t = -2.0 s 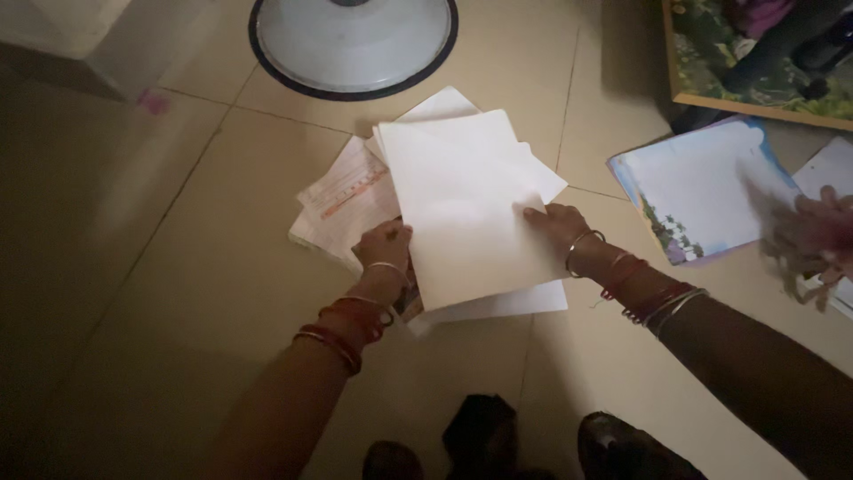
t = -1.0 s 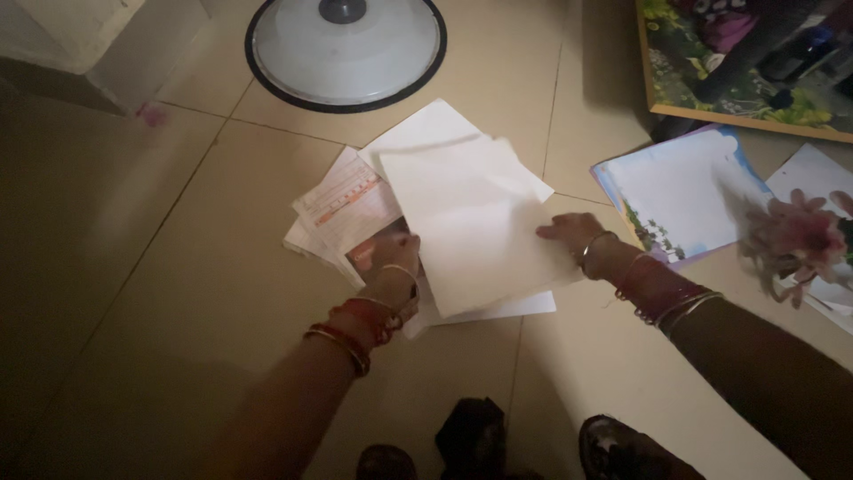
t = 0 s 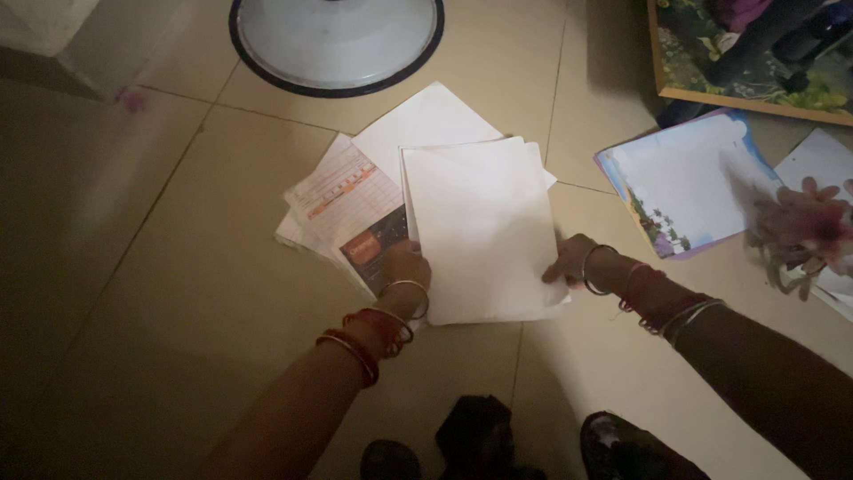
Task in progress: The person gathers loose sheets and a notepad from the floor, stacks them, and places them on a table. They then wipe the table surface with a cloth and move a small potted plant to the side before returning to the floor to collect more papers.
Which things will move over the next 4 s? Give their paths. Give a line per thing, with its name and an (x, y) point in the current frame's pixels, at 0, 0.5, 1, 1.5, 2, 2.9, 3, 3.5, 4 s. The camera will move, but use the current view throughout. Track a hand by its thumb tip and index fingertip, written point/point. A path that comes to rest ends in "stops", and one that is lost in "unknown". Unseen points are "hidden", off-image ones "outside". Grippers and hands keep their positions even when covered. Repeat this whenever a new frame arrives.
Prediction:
stack of white paper sheets: (481, 232) (477, 231) (475, 229) (476, 231) (476, 229) (479, 199) (477, 197) (486, 148) (513, 132)
left hand: (419, 258)/(421, 250) (414, 259)/(415, 254) (419, 260)/(418, 256) (420, 254)/(409, 247) (423, 252)/(418, 248) (424, 227)/(420, 218) (422, 229)/(421, 223) (415, 212)/(423, 207) (448, 213)/(414, 199)
right hand: (547, 281)/(560, 277) (541, 277)/(548, 274) (540, 275)/(547, 272) (539, 279)/(543, 275) (541, 280)/(544, 273) (542, 231)/(553, 244) (543, 229)/(548, 232) (560, 198)/(564, 208) (580, 194)/(589, 204)

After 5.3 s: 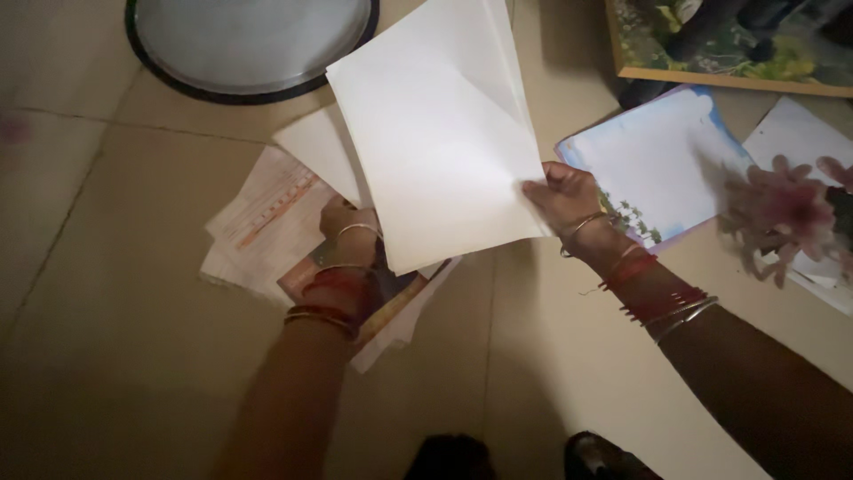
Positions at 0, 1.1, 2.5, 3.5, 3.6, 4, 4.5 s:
stack of white paper sheets: (440, 133) (402, 167) (401, 231) (401, 185) (388, 159) (353, 96) (387, 172)
loose white paper sheet: (327, 149) (353, 364) hidden hidden hidden hidden hidden
left hand: (374, 204)/(363, 199) (328, 260)/(311, 269) (332, 251)/(336, 255) (330, 232)/(338, 221) (322, 216)/(332, 203) (274, 169)/(280, 142) (305, 180)/(308, 171)
right hand: (523, 185)/(521, 183) (493, 206)/(494, 200) (479, 241)/(480, 229) (456, 223)/(459, 218) (457, 208)/(461, 206) (448, 172)/(456, 153) (452, 169)/(461, 147)

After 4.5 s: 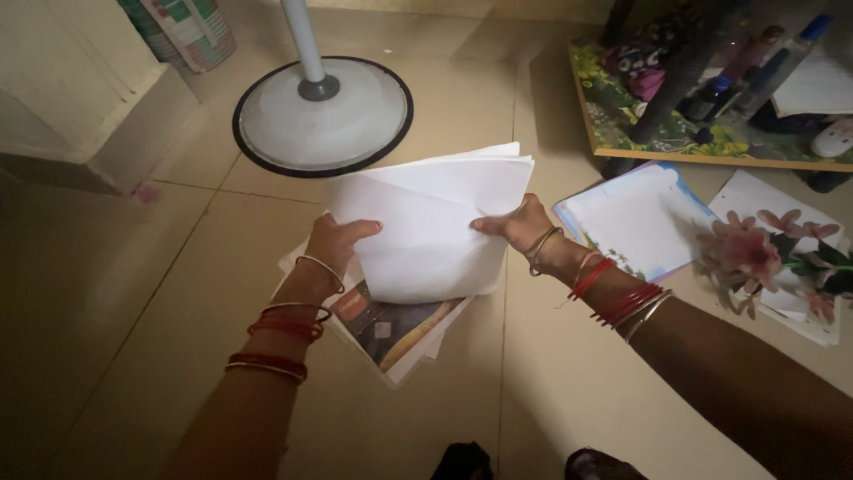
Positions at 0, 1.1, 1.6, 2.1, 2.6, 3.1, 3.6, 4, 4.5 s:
stack of white paper sheets: (429, 224) (429, 208) (430, 218) (423, 224) (433, 174) (509, 109) outside outside hidden
left hand: (375, 224)/(376, 221) (380, 233)/(376, 223) (387, 232)/(385, 224) (375, 231)/(378, 224) (377, 194)/(385, 187) (430, 109)/(443, 107) outside outside unknown
right hand: (474, 224)/(480, 211) (476, 207)/(480, 196) (482, 204)/(481, 190) (478, 228)/(479, 218) (498, 224)/(500, 217) (595, 133)/(588, 137) outside outside unknown

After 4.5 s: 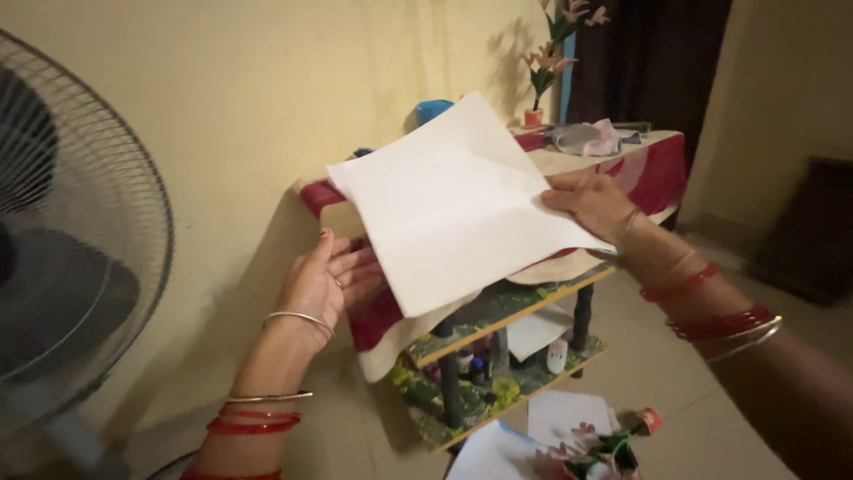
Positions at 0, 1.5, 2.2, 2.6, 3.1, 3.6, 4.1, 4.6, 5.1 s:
stack of white paper sheets: (460, 207) (425, 192) (431, 209) stops
left hand: (325, 232)/(350, 243) (332, 170)/(347, 181) (326, 172)/(348, 187) (319, 178)/(343, 183) (348, 181)/(339, 183) (346, 183)/(347, 178) (347, 192)/(345, 185) (350, 189)/(354, 192) (347, 188)/(346, 193)
right hand: (544, 197)/(536, 192) (469, 173)/(461, 172) (470, 183)/(466, 178) (468, 183)/(464, 176) (468, 183)/(466, 175) (465, 190)/(466, 179) stops

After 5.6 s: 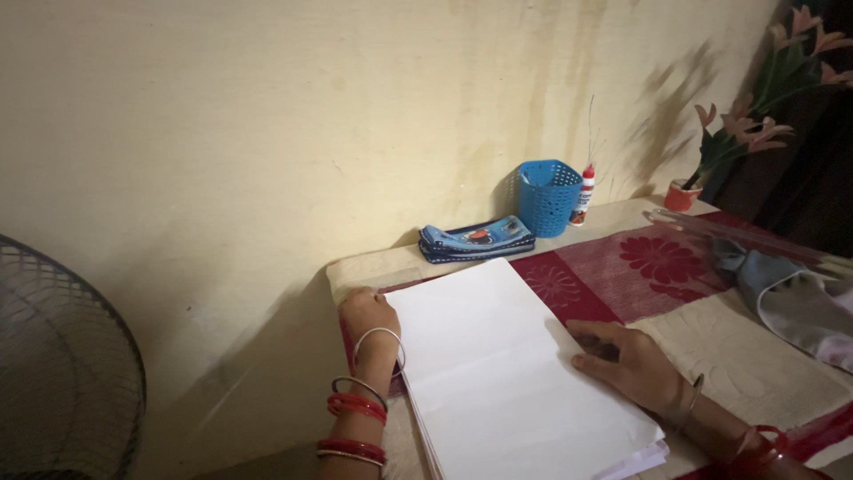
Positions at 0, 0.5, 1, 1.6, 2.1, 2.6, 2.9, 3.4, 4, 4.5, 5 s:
stack of white paper sheets: (510, 369) (521, 382) (517, 405) (506, 421) (514, 427) (512, 432) (511, 435) (513, 435) (515, 431) (525, 425) (529, 425)
left hand: (381, 296)/(379, 295) (403, 286)/(388, 276) (388, 327)/(396, 343) (410, 347)/(414, 356) (356, 334)/(377, 344) (365, 315)/(379, 324) (365, 315)/(380, 324) (384, 315)/(381, 317) (382, 297)/(380, 303) (384, 294)/(380, 316) (387, 295)/(381, 309)
right hand: (571, 359)/(572, 328) (579, 362)/(582, 330) (576, 369)/(561, 351) (557, 368)/(558, 366) (594, 350)/(576, 339) (608, 348)/(577, 342) (605, 348)/(580, 342) (608, 348)/(580, 342) (581, 340)/(568, 325) (579, 346)/(566, 333) (584, 342)/(572, 336)

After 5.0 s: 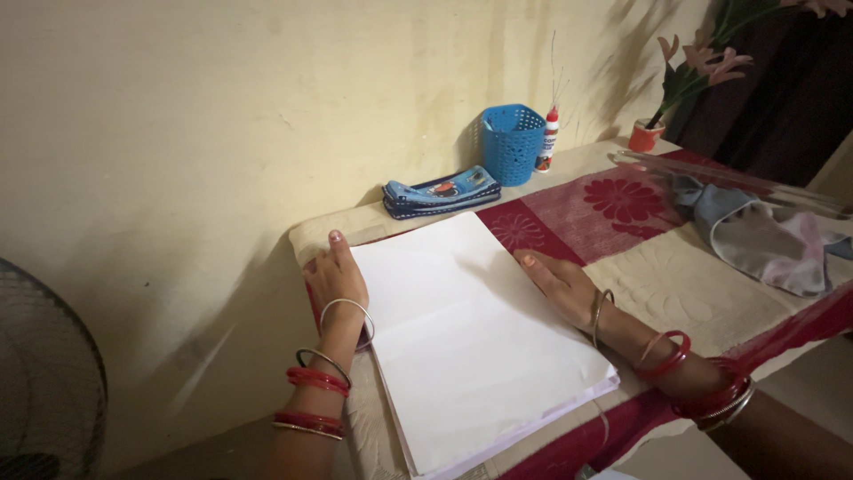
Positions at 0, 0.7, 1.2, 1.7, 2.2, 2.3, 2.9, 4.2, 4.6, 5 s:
stack of white paper sheets: (473, 336) (472, 339) (473, 339) (496, 330) (496, 330) (496, 330) (496, 330) hidden hidden hidden
left hand: (335, 234)/(333, 249) (336, 235)/(338, 245) (352, 239)/(338, 232) (397, 272)/(371, 239) (687, 348)/(653, 257) (795, 379)/(755, 270) outside (763, 470)/(750, 423) outside/(705, 455) outside
right hand: (528, 259)/(519, 256) (529, 257)/(517, 261) (532, 260)/(521, 253) (573, 266)/(556, 246) (775, 345)/(738, 290) outside/(822, 304) outside outside/(782, 445) outside/(723, 452) outside/(702, 464)

